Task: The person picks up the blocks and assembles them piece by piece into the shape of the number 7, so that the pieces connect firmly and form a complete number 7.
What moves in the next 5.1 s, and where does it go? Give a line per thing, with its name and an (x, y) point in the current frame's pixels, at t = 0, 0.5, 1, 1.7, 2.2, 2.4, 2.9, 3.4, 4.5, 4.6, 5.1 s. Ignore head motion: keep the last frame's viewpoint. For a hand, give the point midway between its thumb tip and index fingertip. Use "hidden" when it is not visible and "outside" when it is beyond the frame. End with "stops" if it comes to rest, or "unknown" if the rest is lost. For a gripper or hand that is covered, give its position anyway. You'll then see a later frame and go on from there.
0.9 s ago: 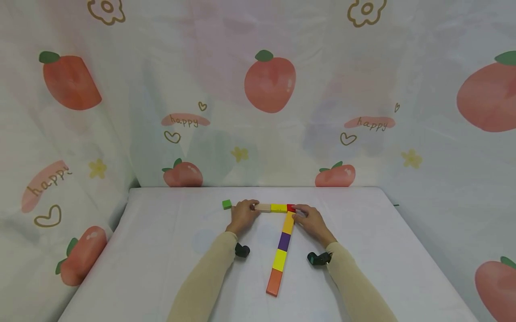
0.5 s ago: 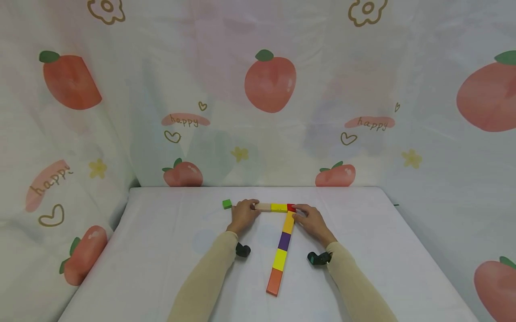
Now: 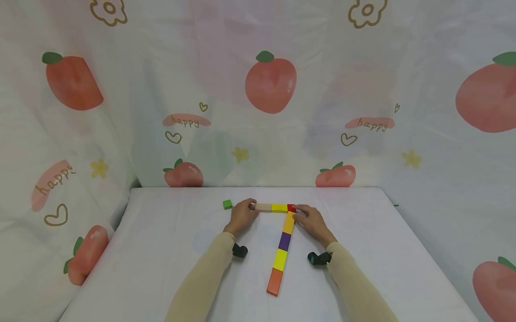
small green cube block: (227, 204) (227, 204) (227, 204) (227, 204) (227, 204) (228, 204) (228, 203) (228, 204) (235, 206) (236, 206) (241, 205)
left hand: (266, 206) (263, 206) (254, 201) (242, 200) (237, 201) (235, 201) (235, 202) (236, 203) (243, 205) (245, 204) (250, 204)

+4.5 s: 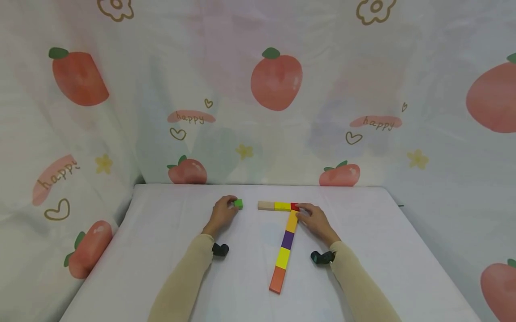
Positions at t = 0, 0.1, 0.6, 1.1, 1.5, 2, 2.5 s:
small green cube block: (239, 204) (240, 204) (245, 204) (249, 204) (251, 205) stops
left hand: (246, 203) (248, 203) (254, 203) (258, 203) stops

